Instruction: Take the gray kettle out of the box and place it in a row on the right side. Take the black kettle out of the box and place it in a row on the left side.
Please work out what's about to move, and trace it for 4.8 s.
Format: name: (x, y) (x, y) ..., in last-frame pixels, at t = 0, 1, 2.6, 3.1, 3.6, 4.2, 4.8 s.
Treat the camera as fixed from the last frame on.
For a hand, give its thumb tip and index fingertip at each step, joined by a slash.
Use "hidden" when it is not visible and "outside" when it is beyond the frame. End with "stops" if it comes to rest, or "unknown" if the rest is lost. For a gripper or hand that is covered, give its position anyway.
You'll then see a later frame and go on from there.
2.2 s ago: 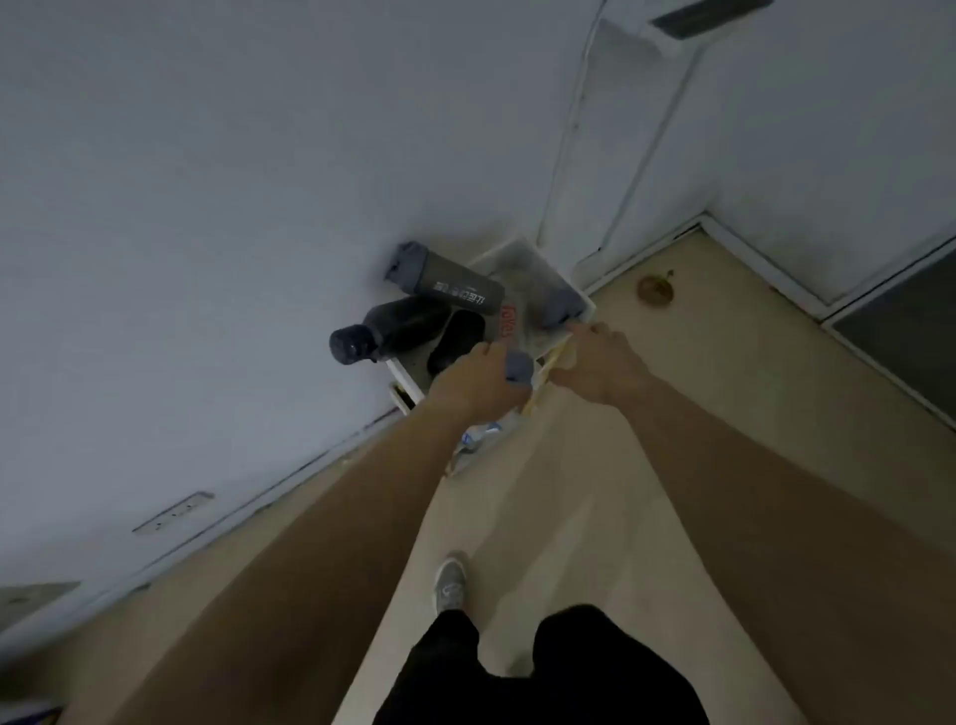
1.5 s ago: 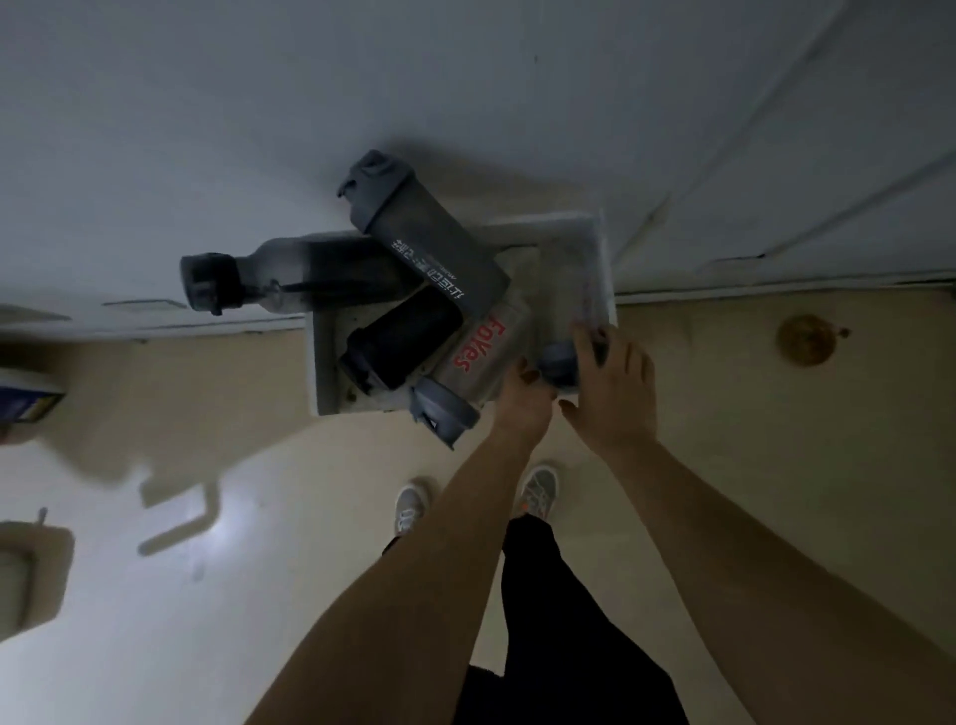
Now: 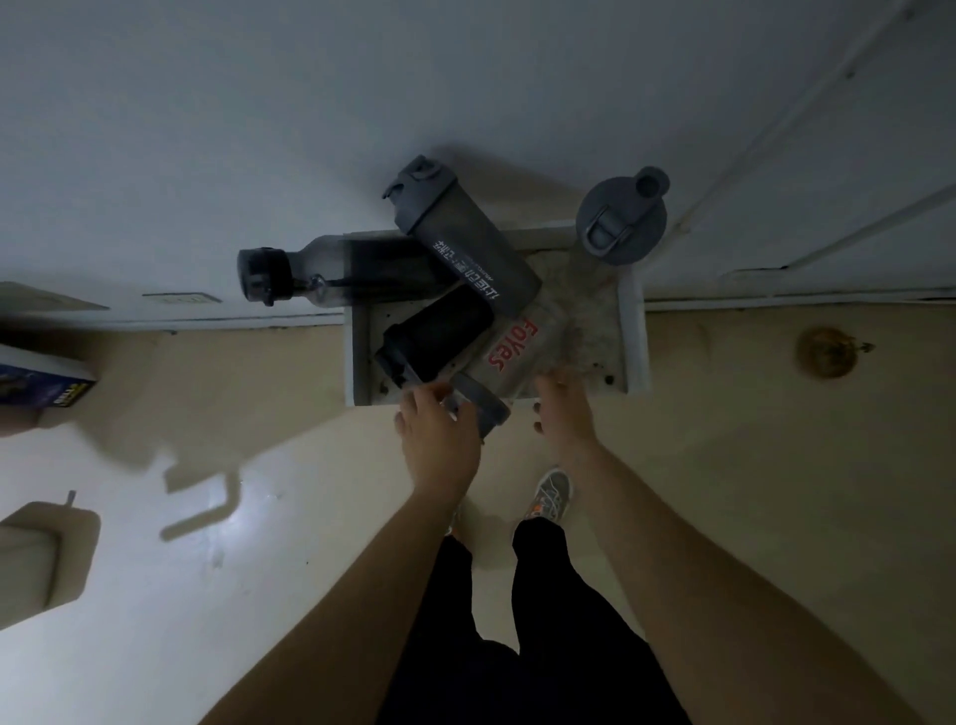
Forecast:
clear FoYes shaker bottle with gray lid: (502, 363) (600, 312) (630, 328) stops
gray shaker bottle with white lettering: (465, 238) (465, 238) (459, 227) (522, 241) stops
short black bottle: (435, 335) (435, 335) (435, 335) (435, 335) (447, 316) (460, 362) (526, 351)
left hand: (462, 404)/(446, 387) (587, 319)/(570, 304) (430, 241)/(446, 239) (494, 237)/(481, 227) (428, 303)/(426, 282) (432, 340)/(437, 331) (527, 340)/(504, 335)
right hand: (534, 377)/(528, 381) (641, 308)/(593, 345) (437, 258)/(488, 203) (479, 263)/(539, 241) (483, 333)/(526, 317) (487, 348)/(456, 369) (565, 355)/(521, 368)

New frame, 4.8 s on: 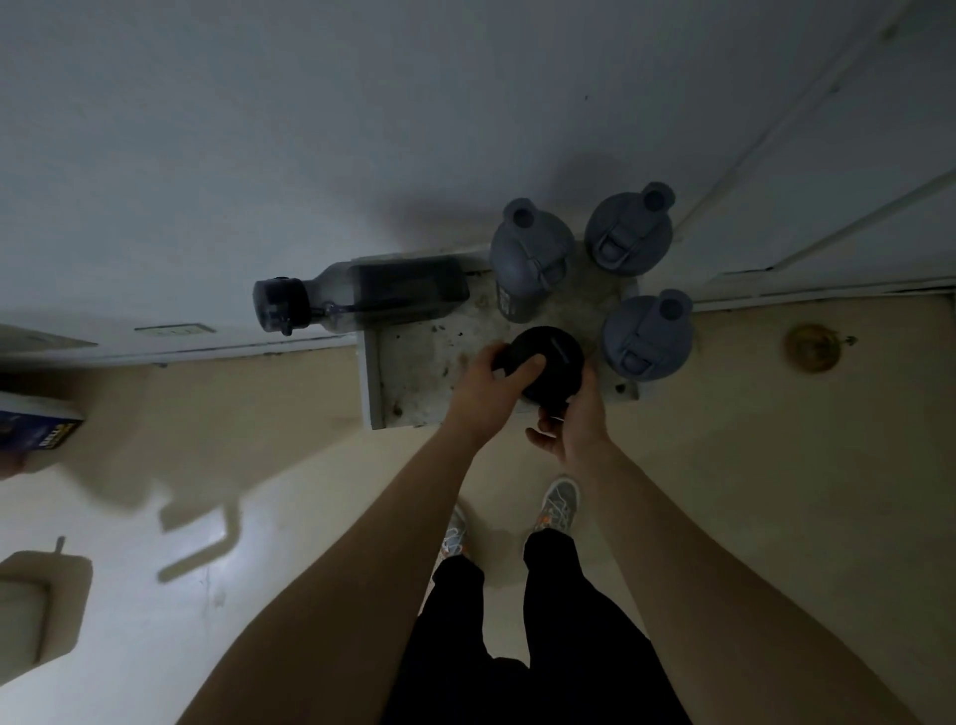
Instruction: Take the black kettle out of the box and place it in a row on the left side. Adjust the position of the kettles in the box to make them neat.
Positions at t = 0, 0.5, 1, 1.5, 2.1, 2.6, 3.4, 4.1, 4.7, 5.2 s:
clear FoYes shaker bottle with gray lid: (644, 338) (644, 338) (644, 338) (644, 338) (644, 338) (644, 338) (644, 338) (644, 338) (643, 313) (634, 323)
gray shaker bottle with white lettering: (530, 259) (530, 259) (530, 259) (530, 259) (536, 247) (537, 252) (553, 238) (546, 243) stops
tall smoky bottle with black cap: (364, 293) (364, 293) (347, 260) (405, 278) (399, 283) stops
left hand: (546, 355)/(519, 350) (374, 394)/(389, 396) (306, 267)/(317, 260) (357, 274)/(362, 260) (557, 249)/(540, 287) (575, 287)/(556, 217) (578, 277)/(568, 201) (634, 284)/(597, 255) (668, 315)/(629, 296) (568, 314)/(554, 298)
right hand: (581, 366)/(537, 382) (471, 424)/(463, 430) (344, 292)/(363, 230) (375, 317)/(405, 263) (655, 236)/(670, 203) (605, 269)/(621, 196) (611, 277)/(622, 200) (727, 272)/(720, 286) (688, 284)/(657, 308) (689, 348)/(666, 354)

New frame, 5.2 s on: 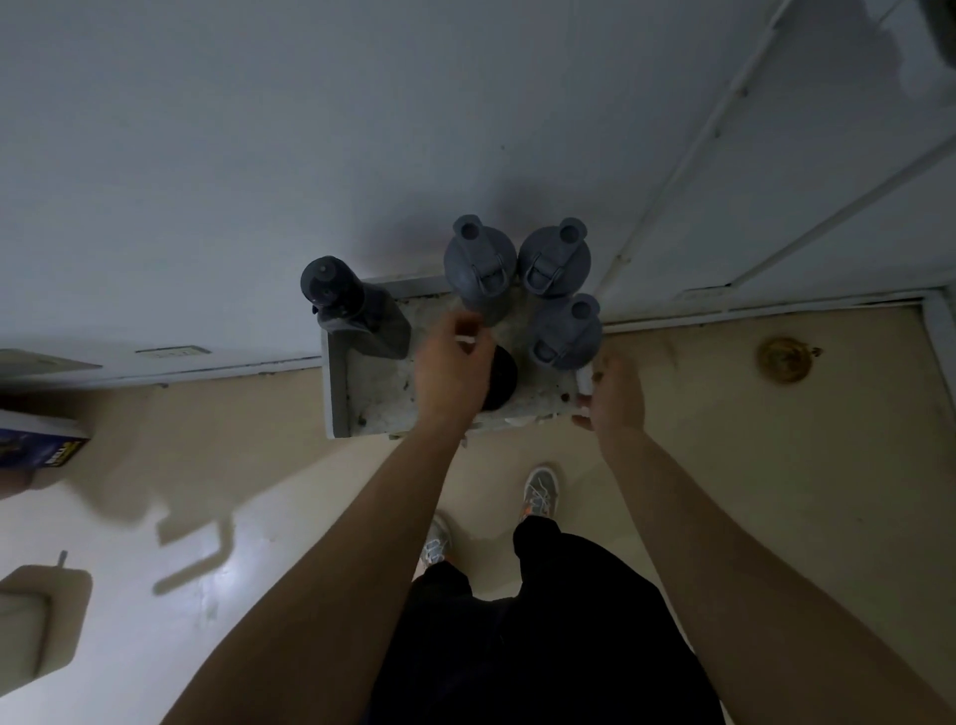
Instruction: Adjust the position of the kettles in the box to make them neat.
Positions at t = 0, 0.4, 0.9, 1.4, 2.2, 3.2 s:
short black bottle: (493, 377) (481, 368) (490, 345) stops
tall smoky bottle with black cap: (354, 308) (354, 308) (354, 308) (354, 308) (406, 271) (412, 279)
left hand: (486, 330)/(477, 317) (476, 360)/(467, 362) (485, 331)/(471, 339) (329, 383)/(340, 384) (377, 301)/(386, 292) (374, 291)/(372, 290)
right hand: (605, 359)/(589, 364) (508, 369)/(490, 383) (519, 357)/(500, 364) (378, 348)/(393, 325) (381, 276)/(390, 239) (388, 264)/(426, 211)

